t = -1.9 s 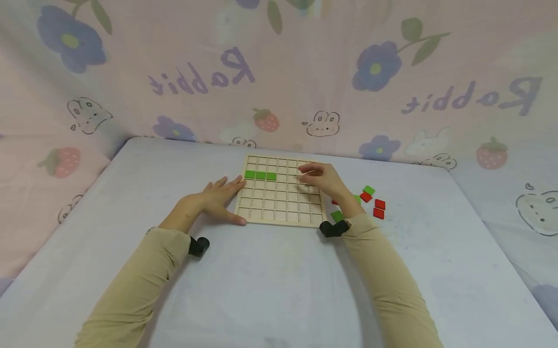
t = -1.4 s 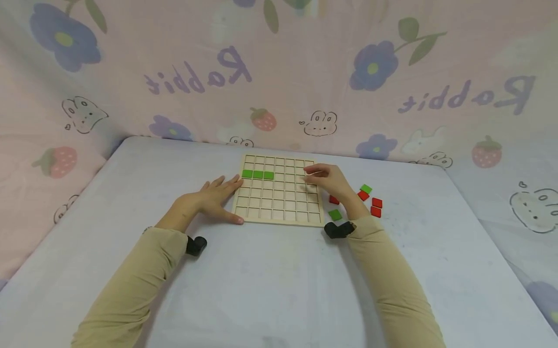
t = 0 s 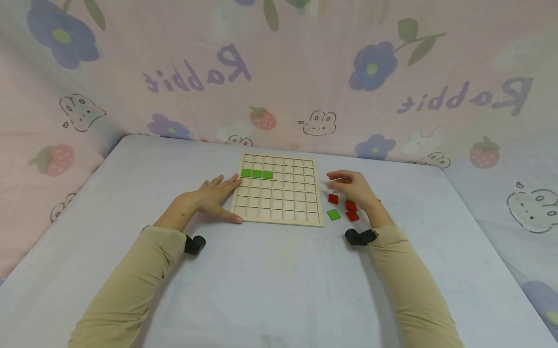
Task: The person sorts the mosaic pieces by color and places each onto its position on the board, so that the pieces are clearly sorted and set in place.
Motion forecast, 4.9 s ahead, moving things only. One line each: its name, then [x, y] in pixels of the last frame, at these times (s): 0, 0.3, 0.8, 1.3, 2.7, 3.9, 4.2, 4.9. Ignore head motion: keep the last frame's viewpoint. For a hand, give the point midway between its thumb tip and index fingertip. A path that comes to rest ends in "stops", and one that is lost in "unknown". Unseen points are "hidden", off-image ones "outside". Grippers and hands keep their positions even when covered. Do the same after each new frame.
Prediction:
green square tile: [352, 198] [352, 198] [352, 198] [352, 198] [352, 196] [346, 189] [343, 188] [332, 183]
right hand: [330, 180] [335, 181] [342, 183] [349, 186] [355, 194] [348, 189] [345, 188] [334, 183]

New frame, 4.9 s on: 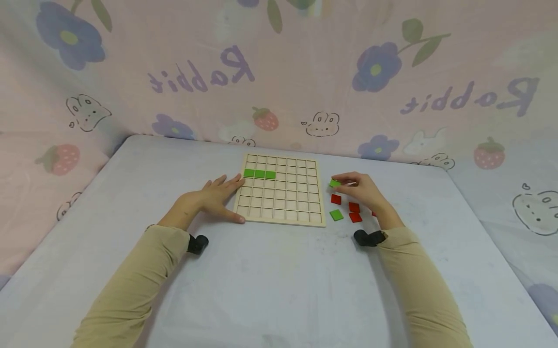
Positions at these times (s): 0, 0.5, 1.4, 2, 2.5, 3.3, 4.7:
green square tile: [335, 184] [327, 180] [310, 176] [302, 175] [295, 174] [286, 175] [281, 176]
right hand: [337, 184] [330, 181] [312, 176] [302, 174] [297, 174] [287, 174] [284, 176]

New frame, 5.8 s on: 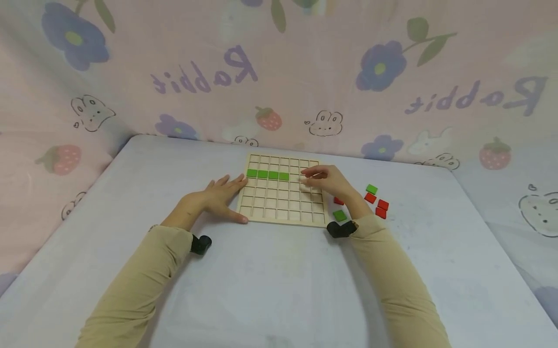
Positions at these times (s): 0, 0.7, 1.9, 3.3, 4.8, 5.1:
right hand: [306, 177] [318, 182] [333, 195] [341, 214] stops

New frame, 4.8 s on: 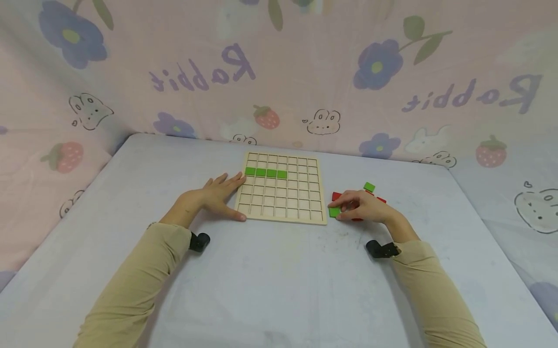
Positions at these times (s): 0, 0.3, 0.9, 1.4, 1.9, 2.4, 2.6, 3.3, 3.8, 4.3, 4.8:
green square tile: [335, 212] [334, 209] [326, 199] [319, 189] [315, 181] [309, 178] [308, 177] [301, 174] [297, 172] stops
right hand: [337, 214] [337, 210] [329, 200] [322, 190] [318, 182] [312, 179] [310, 177] [304, 174] [298, 171] stops

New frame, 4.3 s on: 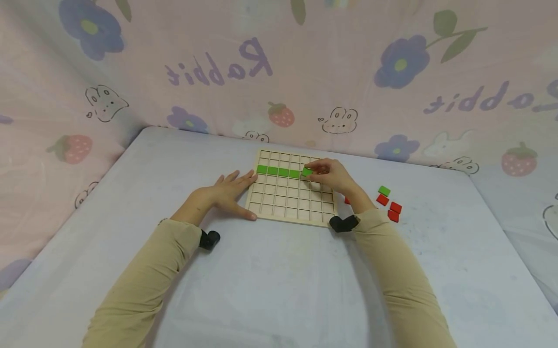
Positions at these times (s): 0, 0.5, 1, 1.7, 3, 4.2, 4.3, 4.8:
right hand: [309, 172] [309, 174] [309, 175] [310, 174] [318, 174] [338, 177] [339, 178] [350, 180]

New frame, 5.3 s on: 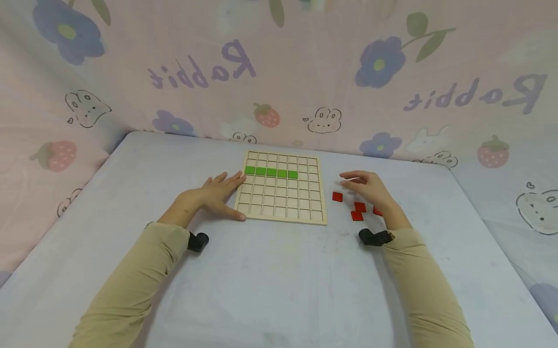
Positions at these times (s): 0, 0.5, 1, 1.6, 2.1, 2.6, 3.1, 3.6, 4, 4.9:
green square tile: [370, 186] [370, 186] [370, 186] [370, 186] [370, 186] [368, 185] [368, 184] [365, 183] [364, 181] [360, 172]
right hand: [345, 179] [354, 180] [361, 181] [363, 185] [367, 186] [369, 186] [369, 184] [368, 183] [366, 179] [361, 171]

